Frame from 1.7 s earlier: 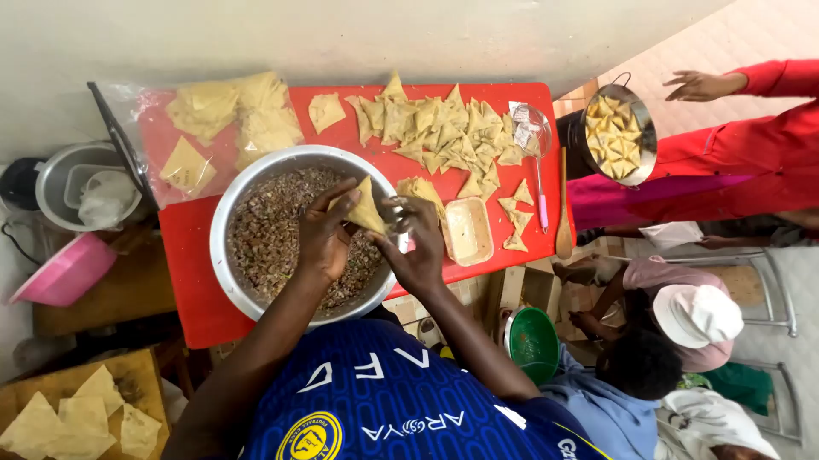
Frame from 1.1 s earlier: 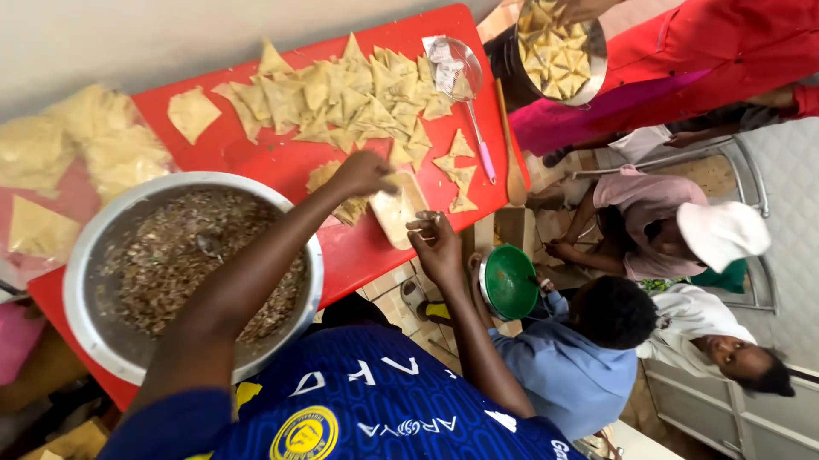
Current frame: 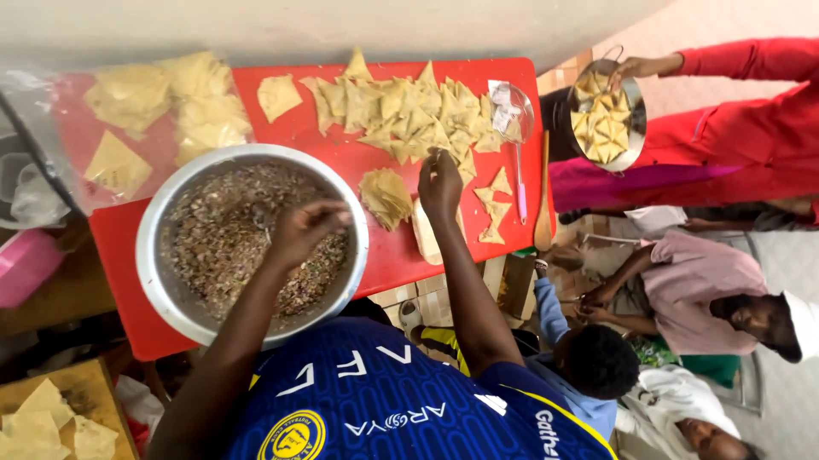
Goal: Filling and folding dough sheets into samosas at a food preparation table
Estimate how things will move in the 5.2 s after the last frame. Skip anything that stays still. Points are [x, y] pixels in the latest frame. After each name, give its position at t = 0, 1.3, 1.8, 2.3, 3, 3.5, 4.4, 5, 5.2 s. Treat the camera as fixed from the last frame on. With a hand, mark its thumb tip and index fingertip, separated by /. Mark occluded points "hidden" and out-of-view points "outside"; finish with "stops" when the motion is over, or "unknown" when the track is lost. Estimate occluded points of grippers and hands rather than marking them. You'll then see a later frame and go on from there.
dough sheet folded into a samosa: hidden [319, 247] [326, 290] [295, 282] [180, 283] [152, 307] [134, 321] [206, 277] [223, 280]
small metal spoon: [264, 224] [264, 224] [264, 224] [264, 224] [264, 224] [264, 224] [267, 286] [286, 258] [259, 268]
left hand: [345, 217]/[348, 203] [319, 248]/[293, 232] [330, 327]/[337, 258] [322, 313]/[315, 240] [200, 326]/[169, 242] [178, 349]/[140, 259] [155, 360]/[133, 281] [226, 311]/[208, 243] [246, 317]/[231, 250]
right hand: [429, 161]/[427, 152] [327, 253]/[334, 242] [338, 259]/[340, 242] [302, 249]/[312, 232] [265, 242]/[283, 239] [285, 233]/[302, 216] [276, 290]/[280, 281] [305, 283]/[293, 261] [278, 290]/[272, 280]

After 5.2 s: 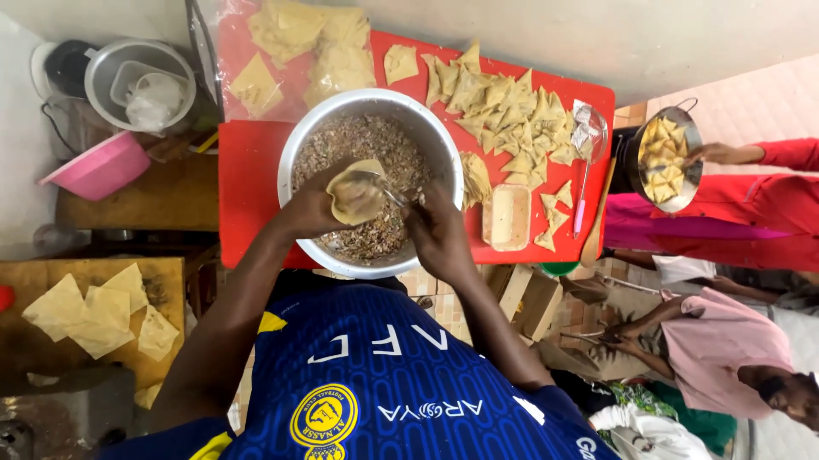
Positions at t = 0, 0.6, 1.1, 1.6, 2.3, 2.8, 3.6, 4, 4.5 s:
dough sheet folded into a samosa: [357, 192] [375, 207] [378, 180] [397, 186] [427, 192] [446, 172] [472, 204] [445, 159] [481, 190]
small metal spoon: [384, 192] hidden hidden hidden hidden [360, 199] stops
left hand: [366, 230]/[370, 168] [389, 245]/[390, 198] [397, 214]/[397, 192] [412, 210]/[417, 195] [428, 185]/[430, 179] [440, 179]/[443, 162] [470, 214]/[479, 184] [435, 158]/[436, 148] [492, 211]/[491, 197]
right hand: [404, 211]/[402, 201] [399, 182]/[416, 160] [407, 219]/[400, 187] [417, 196]/[421, 186] [469, 202]/[478, 198] [477, 245]/[485, 233] [535, 220]/[561, 206] [457, 191]/[466, 192] [474, 207]/[504, 189]

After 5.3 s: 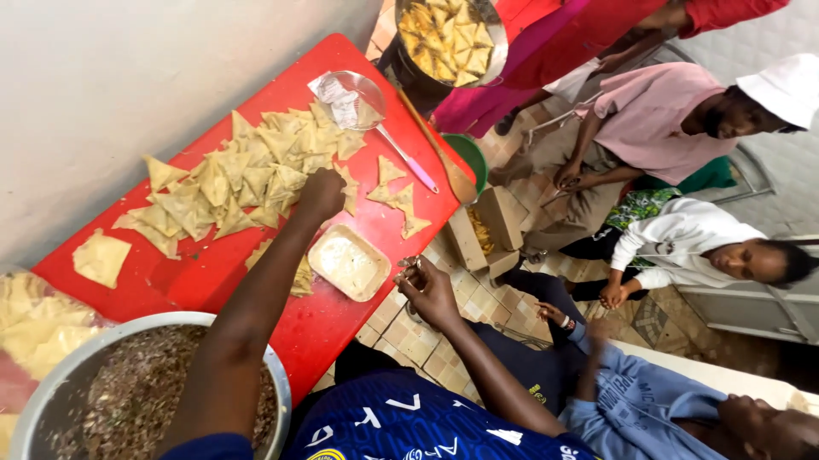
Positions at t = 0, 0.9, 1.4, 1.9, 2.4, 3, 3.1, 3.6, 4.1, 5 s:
dough sheet folded into a samosa: hidden hidden [263, 278] [255, 335] [232, 323] [166, 417] [149, 434] outside outside outside
small metal spoon: [200, 415] [200, 415] [200, 415] [200, 415] [200, 415] [200, 415] [200, 415] hidden hidden [219, 450]
left hand: [344, 195]/[344, 189] [172, 427]/[170, 417] [237, 365]/[237, 331] [271, 347]/[278, 308] [241, 346]/[211, 302] [157, 423]/[136, 410] [165, 419]/[127, 412] outside outside outside
right hand: [397, 279]/[401, 264] [306, 243]/[301, 232] [292, 259]/[286, 266] [403, 147]/[435, 111] [247, 314]/[243, 286] [163, 410]/[153, 385] [135, 443]/[119, 420] outside outside [238, 433]/[225, 427]

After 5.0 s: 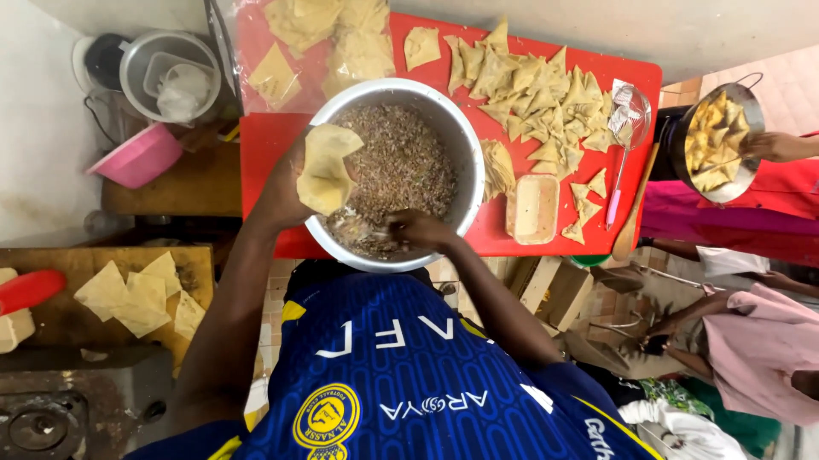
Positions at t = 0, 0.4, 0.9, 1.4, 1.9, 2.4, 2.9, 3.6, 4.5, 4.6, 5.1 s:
dough sheet folded into a samosa: [328, 169] [369, 167] [351, 177] [341, 175] [379, 184] [381, 177] [393, 183] [408, 194] [462, 172] [461, 173] [483, 200]
small metal spoon: [379, 233] [415, 177] [412, 186] [409, 195] [418, 187] [427, 178] hidden hidden hidden hidden [422, 194]
left hand: [350, 201]/[346, 134] [380, 198]/[380, 132] [364, 205]/[362, 140] [348, 204]/[341, 145] [392, 226]/[384, 152] [399, 218]/[391, 188] [407, 210]/[411, 193] [430, 198]/[442, 181] [465, 178]/[462, 162] [466, 177]/[465, 163] [481, 212]/[490, 179]
right hand: [396, 236]/[382, 224] [434, 192]/[429, 188] [385, 217]/[383, 215] [427, 210]/[425, 217] [400, 198]/[416, 169] [427, 190]/[425, 181] [408, 217]/[402, 189] [421, 199]/[426, 186] [499, 235]/[510, 222] [498, 232]/[506, 227] [557, 216]/[572, 205]

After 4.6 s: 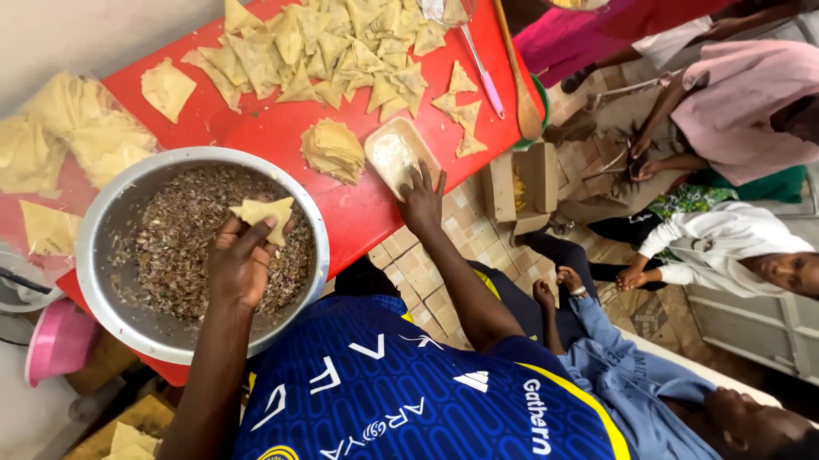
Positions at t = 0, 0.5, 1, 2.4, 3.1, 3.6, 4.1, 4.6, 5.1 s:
dough sheet folded into a samosa: [265, 216] [278, 248] [189, 251] [378, 78] hidden hidden hidden hidden hidden
dough sheet folded into a samosa: hidden hidden hidden hidden hidden [263, 213] [209, 241] [192, 302] [155, 299]
left hand: [271, 218]/[264, 202] [284, 262]/[271, 222] [193, 243]/[189, 230] [386, 87]/[386, 67] [268, 244]/[270, 231] [276, 237]/[260, 197] [212, 260]/[182, 239] [242, 344]/[190, 274] [204, 321]/[163, 279]
right hand: [397, 200]/[401, 190] [348, 222]/[360, 197] [204, 292]/[209, 285] [376, 153]/[378, 144] [356, 108]/[354, 101] [279, 188]/[278, 166] [223, 234]/[225, 205] [160, 279]/[150, 264] [98, 281]/[96, 267]

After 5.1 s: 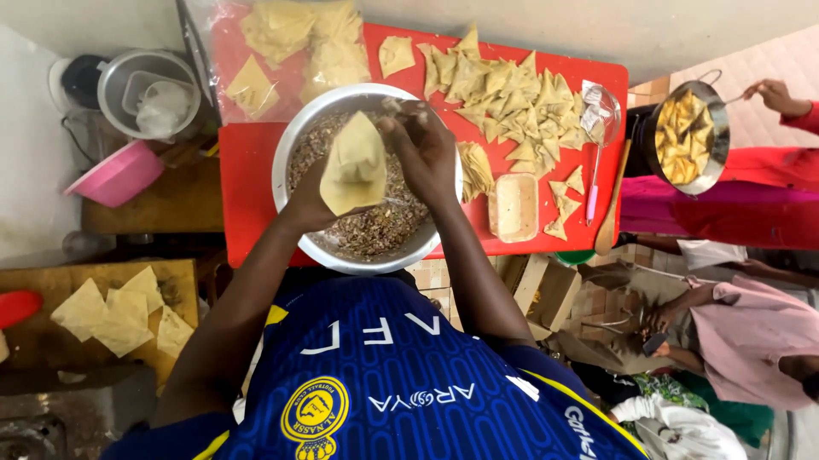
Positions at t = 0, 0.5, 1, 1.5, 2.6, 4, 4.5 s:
dough sheet folded into a samosa: [353, 166] [321, 170] [317, 171] [363, 170] [367, 186] [407, 202] [436, 193]
small metal spoon: hidden hidden [379, 214] [386, 172] hidden hidden hidden
left hand: [373, 205]/[367, 156] [342, 207]/[328, 139] [339, 202]/[328, 141] [377, 210]/[378, 159] [386, 222]/[372, 131] [413, 236]/[444, 172] [439, 193]/[441, 178]
right hand: [386, 122]/[386, 112] [374, 192]/[375, 181] [401, 224]/[399, 223] [410, 190]/[409, 179] [372, 170]/[388, 163] [418, 210]/[424, 194] [493, 204]/[499, 200]

